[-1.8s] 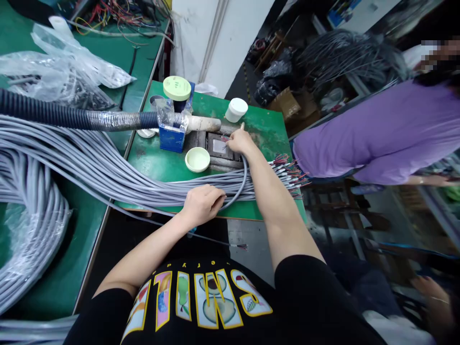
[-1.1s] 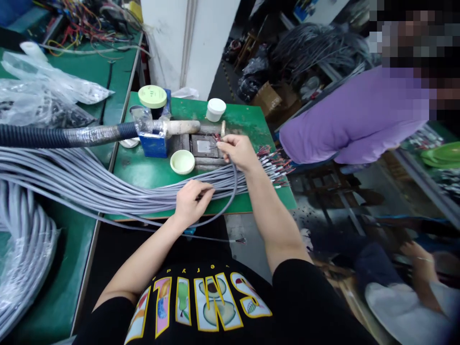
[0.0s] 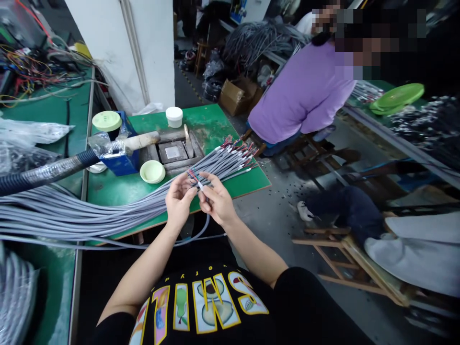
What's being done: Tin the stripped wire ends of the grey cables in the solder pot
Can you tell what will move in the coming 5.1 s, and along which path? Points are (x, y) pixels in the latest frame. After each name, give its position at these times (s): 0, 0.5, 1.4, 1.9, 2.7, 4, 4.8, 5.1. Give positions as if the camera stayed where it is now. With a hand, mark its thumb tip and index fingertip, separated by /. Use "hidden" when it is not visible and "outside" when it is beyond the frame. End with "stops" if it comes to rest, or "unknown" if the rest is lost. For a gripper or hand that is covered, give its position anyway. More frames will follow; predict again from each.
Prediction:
grey cable with stripped wire ends: (197, 236) (202, 236) (200, 242) (203, 250) (194, 253) (184, 259) (185, 241) (186, 247)
left hand: (196, 187)/(191, 176) (216, 201)/(214, 202) (217, 207)/(215, 208) (225, 223)/(223, 226) (212, 216)/(216, 218) (201, 217)/(208, 222) (201, 212)/(202, 211) (188, 203)/(194, 203)
right hand: (201, 186)/(199, 175) (212, 191)/(212, 188) (209, 190)/(211, 196) (229, 176)/(231, 185) (207, 202)/(207, 201) (201, 206)/(207, 201) (193, 193)/(199, 192) (196, 188)/(198, 187)

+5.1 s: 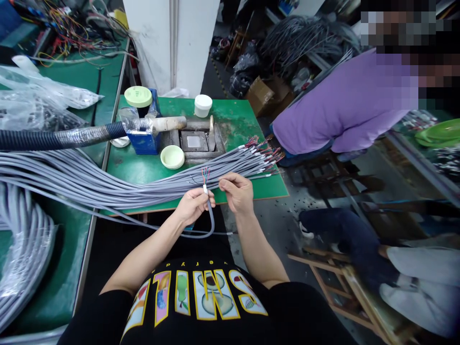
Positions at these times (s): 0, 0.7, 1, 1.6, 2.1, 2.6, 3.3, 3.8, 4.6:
grey cable with stripped wire ends: (198, 237) (199, 226) (198, 224) (209, 230) (215, 232) (190, 214) (191, 214) (203, 190) (199, 182)
left hand: (209, 195)/(212, 196) (223, 206)/(217, 204) (222, 203)/(213, 202) (214, 188)/(210, 187) (196, 188)/(194, 181) (224, 224)/(226, 215) (216, 206)/(219, 204) stops
right hand: (219, 181)/(220, 181) (219, 179)/(220, 181) (241, 173)/(243, 180) (235, 184)/(225, 177) (224, 166)/(218, 154) (172, 143)/(171, 141) (167, 148)/(167, 147) (203, 123)/(201, 121) (201, 126)/(202, 127)

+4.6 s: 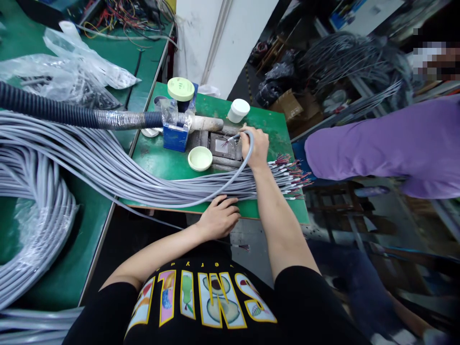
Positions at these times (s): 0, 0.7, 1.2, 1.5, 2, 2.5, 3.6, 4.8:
grey cable with stripped wire ends: (221, 189) (239, 251) (233, 251) (238, 250) (232, 248) (216, 240) hidden hidden
left hand: (236, 220)/(239, 217) (244, 209)/(248, 202) (252, 223)/(252, 225) (255, 228)/(255, 227) (259, 238)/(246, 240) (240, 211)/(241, 202) (265, 231)/(261, 221) (263, 219)/(251, 210)
right hand: (240, 132)/(238, 133) (254, 215)/(248, 212) (254, 244)/(242, 244) (254, 241)/(255, 237) (244, 240)/(238, 236) (247, 254)/(246, 261) (268, 236)/(256, 234) (261, 232)/(245, 233)

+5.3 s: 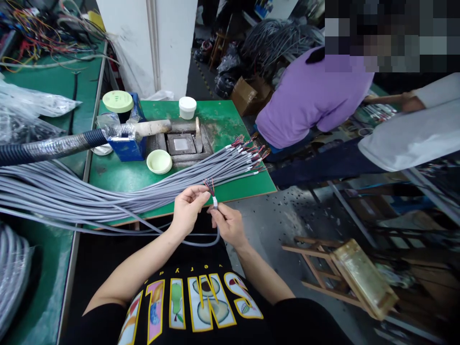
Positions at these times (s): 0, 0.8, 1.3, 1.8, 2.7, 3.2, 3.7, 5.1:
grey cable with stripped wire ends: (201, 244) (200, 242) (206, 248) (204, 246) (194, 214) (199, 202) (199, 199) (210, 190)
left hand: (209, 193)/(208, 190) (213, 192)/(207, 192) (214, 209)/(220, 209) (215, 211)/(217, 210) (188, 191)/(186, 196) (194, 197)/(191, 200) (195, 196)/(191, 200) (195, 193)/(191, 197)
right hand: (212, 210)/(209, 217) (209, 210)/(211, 220) (217, 200)/(214, 214) (216, 202)/(212, 208) (179, 153)/(183, 157) (155, 157)/(158, 159) (158, 153)/(161, 155) (188, 142)/(190, 143)

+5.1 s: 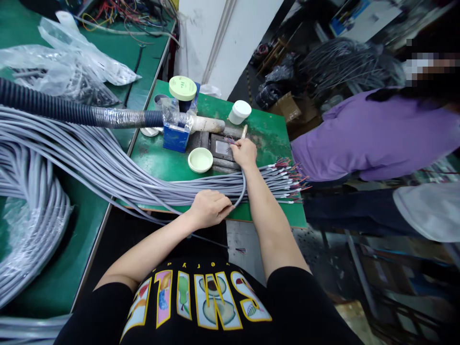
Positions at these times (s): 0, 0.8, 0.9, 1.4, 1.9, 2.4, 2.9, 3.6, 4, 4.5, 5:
grey cable with stripped wire ends: (237, 202) (234, 223) (234, 228) (226, 268) (226, 266) (222, 267) (221, 281) (210, 270) (211, 266) (210, 258) (209, 258)
left hand: (234, 205)/(226, 207) (233, 206)/(226, 207) (233, 205)/(226, 206) (237, 198)/(233, 188) (230, 192)/(229, 189) (249, 211)/(250, 210) (258, 243)/(255, 248) (245, 232)/(241, 234) (250, 237)/(242, 235) (250, 232)/(237, 232) (246, 227)/(236, 227)
right hand: (232, 146)/(232, 147) (248, 155)/(248, 161) (251, 160)/(251, 166) (248, 192)/(243, 197) (246, 206)/(234, 195) (249, 218)/(246, 199) (256, 221)/(250, 221) (273, 204)/(269, 210) (271, 204)/(270, 219) (250, 208)/(248, 217) (248, 210)/(248, 213)

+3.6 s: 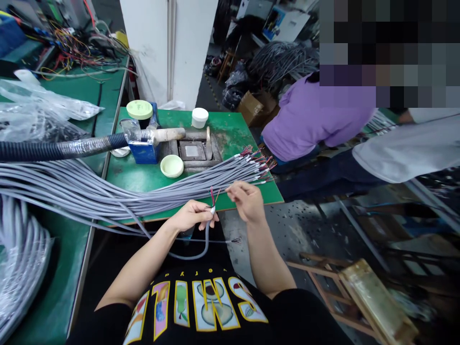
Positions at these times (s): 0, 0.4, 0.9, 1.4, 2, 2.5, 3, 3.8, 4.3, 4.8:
grey cable with stripped wire ends: (193, 258) (192, 254) (191, 248) (190, 248) (193, 259) (195, 258) (194, 257) (191, 250) (194, 255) (238, 212)
left hand: (214, 215)/(216, 220) (220, 218)/(218, 221) (220, 215)/(214, 219) (217, 211)/(212, 216) (208, 204)/(211, 210) (209, 202)/(212, 207) (207, 197)/(210, 201) (212, 201)/(211, 206) (205, 195)/(209, 198) (222, 248)/(230, 225)
right hand: (231, 185)/(231, 191) (229, 186)/(232, 198) (215, 194)/(216, 203) (214, 196)/(216, 199) (218, 191)/(215, 194) (220, 194)/(214, 193) (215, 189)/(206, 183) (211, 184)/(211, 189) (216, 185)/(210, 180) (222, 168)/(217, 157)

